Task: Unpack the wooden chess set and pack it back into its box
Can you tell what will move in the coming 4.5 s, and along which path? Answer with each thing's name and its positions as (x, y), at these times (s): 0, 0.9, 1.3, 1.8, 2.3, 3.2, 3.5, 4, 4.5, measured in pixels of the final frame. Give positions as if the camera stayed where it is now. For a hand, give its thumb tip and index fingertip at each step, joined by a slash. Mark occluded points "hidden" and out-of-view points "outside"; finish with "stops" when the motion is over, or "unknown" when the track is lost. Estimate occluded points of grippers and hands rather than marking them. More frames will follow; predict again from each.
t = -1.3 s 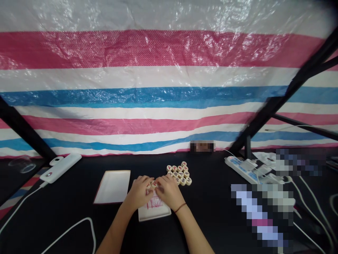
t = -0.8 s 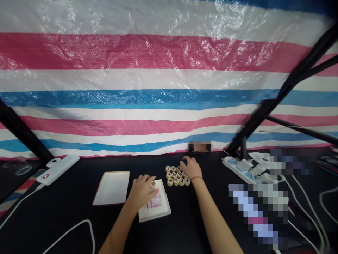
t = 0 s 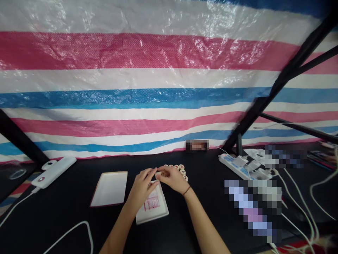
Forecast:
round wooden chess piece: (157, 176) (156, 184) hidden hidden hidden hidden hidden hidden hidden
round wooden chess piece: (162, 174) (161, 179) (157, 184) stops
round wooden chess piece: (166, 167) (166, 167) (166, 167) (166, 166) (165, 166) (163, 176) (157, 184) (145, 195) (140, 196)
left hand: (156, 182)/(157, 170) (154, 190)/(156, 176) (152, 189)/(154, 179) (152, 190)/(154, 180) (152, 189)/(155, 180) (143, 198)/(144, 195) (141, 200)/(142, 202) (136, 194)/(139, 193) (134, 181)/(138, 180)
right hand: (158, 174)/(157, 171) (162, 180)/(158, 179) (158, 186)/(155, 183) (165, 166)/(164, 162) (165, 169)/(163, 165) (163, 172)/(163, 171) (153, 183)/(154, 181) (147, 199)/(142, 196) (144, 201)/(141, 201)

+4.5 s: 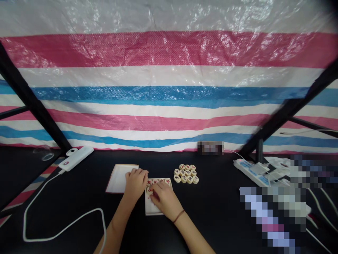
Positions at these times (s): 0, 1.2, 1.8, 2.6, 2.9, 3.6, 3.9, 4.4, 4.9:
round wooden chess piece: (182, 167) (179, 163) (165, 180) (166, 189) (156, 189) stops
round wooden chess piece: (187, 167) (187, 167) (187, 167) (187, 167) (187, 167) (187, 166) (186, 165) (186, 165) (169, 176)
left hand: (145, 174)/(148, 174) (150, 176)/(153, 172) (159, 186)/(163, 180) (155, 188)/(158, 184) (151, 181)/(156, 177) (157, 185)/(161, 178) (160, 191)/(164, 179) (159, 192)/(164, 177) (167, 182)/(169, 174)
right hand: (154, 194)/(151, 194) (175, 163)/(176, 162) (160, 182)/(160, 181) (167, 194)/(161, 189) (160, 195)/(154, 190) (180, 168)/(179, 166) (184, 166)/(184, 164) (187, 169)/(184, 165) (165, 177)/(163, 170)

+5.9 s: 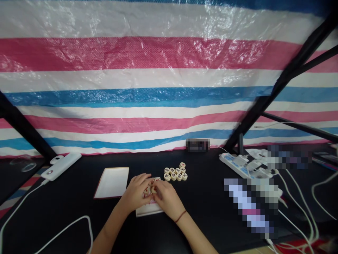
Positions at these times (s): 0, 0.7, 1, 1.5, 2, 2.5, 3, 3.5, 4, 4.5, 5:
round wooden chess piece: hidden hidden hidden hidden (151, 184) (157, 188) hidden hidden hidden hidden hidden
round wooden chess piece: (182, 165) (182, 165) (180, 163) (173, 165) (163, 177) (169, 184) (158, 187) stops
round wooden chess piece: hidden hidden hidden hidden hidden hidden hidden hidden hidden (143, 186) (141, 199)
round wooden chess piece: (167, 170) (167, 170) (167, 170) (167, 170) (167, 170) (167, 170) (167, 170) (167, 170) (166, 169) (150, 180) (156, 183)
left hand: (151, 196)/(154, 180) (151, 196)/(154, 175) (155, 193)/(154, 176) (156, 188)/(153, 168) (153, 186)/(155, 183) (159, 192)/(160, 190) (153, 193)/(157, 179) (152, 192)/(156, 179) (157, 196)/(155, 176) (148, 186)/(149, 175) (142, 203)/(144, 203)
right hand: (157, 194)/(152, 190) (164, 179)/(162, 179) (177, 162)/(178, 161) (173, 165)/(170, 161) (161, 178)/(162, 173) (167, 187)/(167, 184) (161, 192)/(159, 191) (162, 183)/(162, 182) (165, 172)/(165, 167) (144, 182)/(145, 180) (153, 182)/(154, 180)

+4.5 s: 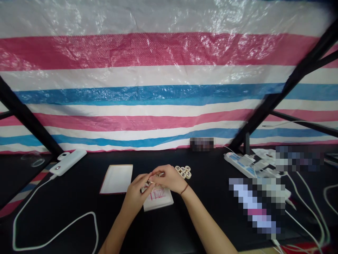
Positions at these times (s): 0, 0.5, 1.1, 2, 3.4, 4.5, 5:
round wooden chess piece: (147, 183) (145, 196) hidden hidden hidden hidden hidden
round wooden chess piece: (154, 178) (160, 180) (147, 194) (146, 194) (146, 194) (146, 194) hidden
round wooden chess piece: (177, 169) (177, 169) (177, 169) (176, 168) (170, 187) (152, 192) (152, 193)
left hand: (152, 183)/(153, 173) (146, 200)/(148, 199) (142, 178)/(146, 177) (143, 178)/(146, 177) (156, 197)/(157, 199) (149, 197)/(154, 178) (155, 196)/(155, 177)
right hand: (149, 179)/(149, 178) (157, 179)/(158, 177) (150, 200)/(144, 196) (174, 167)/(175, 166) (169, 185)/(169, 185) (157, 198)/(153, 192) (179, 169)/(179, 167)

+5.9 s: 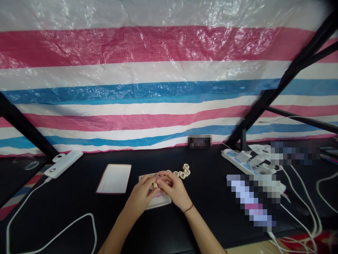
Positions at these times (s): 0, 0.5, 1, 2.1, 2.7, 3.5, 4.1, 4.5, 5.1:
round wooden chess piece: (156, 184) (159, 191) (159, 190) hidden hidden hidden hidden hidden hidden
round wooden chess piece: (160, 181) (170, 185) (173, 187) (160, 193) (156, 191) (158, 189) stops
round wooden chess piece: hidden hidden hidden hidden hidden hidden hidden (161, 177) (163, 189)
round wooden chess piece: (186, 167) (186, 167) (186, 167) (186, 167) (186, 167) (186, 167) (185, 164) (166, 174) (176, 173)
left hand: (157, 187)/(160, 180) (161, 194)/(164, 195) (165, 195)/(164, 194) (158, 198)/(158, 178) (155, 197)/(157, 177) (157, 197)/(157, 177) (161, 197)/(161, 176) (165, 179)/(167, 170) (167, 196)/(166, 195)
right hand: (158, 180)/(158, 175) (170, 183)/(170, 183) (171, 185)/(171, 186) (163, 198)/(159, 193) (161, 196)/(155, 192) (166, 183)/(165, 183) (183, 163)/(183, 163) (161, 174)/(162, 172) (177, 170)/(176, 170)

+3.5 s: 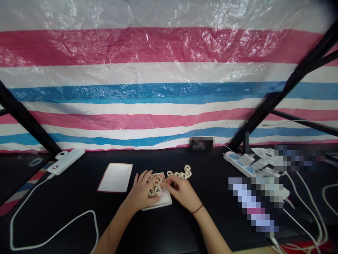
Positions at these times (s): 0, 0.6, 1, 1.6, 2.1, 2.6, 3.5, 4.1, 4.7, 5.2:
round wooden chess piece: hidden hidden (162, 178) (164, 189) hidden hidden hidden hidden hidden hidden
round wooden chess piece: (187, 168) (186, 165) (167, 174) (177, 174) (169, 187) (165, 188) (166, 184) stops
round wooden chess piece: hidden hidden hidden hidden hidden hidden hidden (160, 172) (147, 191) (149, 196)
round wooden chess piece: (170, 174) (170, 174) (170, 174) (170, 174) (170, 174) (170, 174) (169, 173) (164, 169) (162, 174) (160, 183)
left hand: (157, 197)/(158, 177) (161, 197)/(162, 176) (166, 179)/(168, 171) (167, 197)/(166, 195) (161, 194)/(163, 179) (158, 195)/(159, 177) (160, 191)/(161, 176) (158, 180)/(159, 169) (146, 192)/(149, 191) (146, 199)/(151, 196)
right hand: (167, 183)/(165, 184) (184, 164)/(184, 164) (162, 175)/(163, 172) (178, 171)/(177, 171) (170, 191)/(166, 183) (166, 193)/(165, 192) (174, 175)/(167, 173) (163, 172)/(163, 166) (157, 176)/(158, 173) (159, 189)/(158, 180)

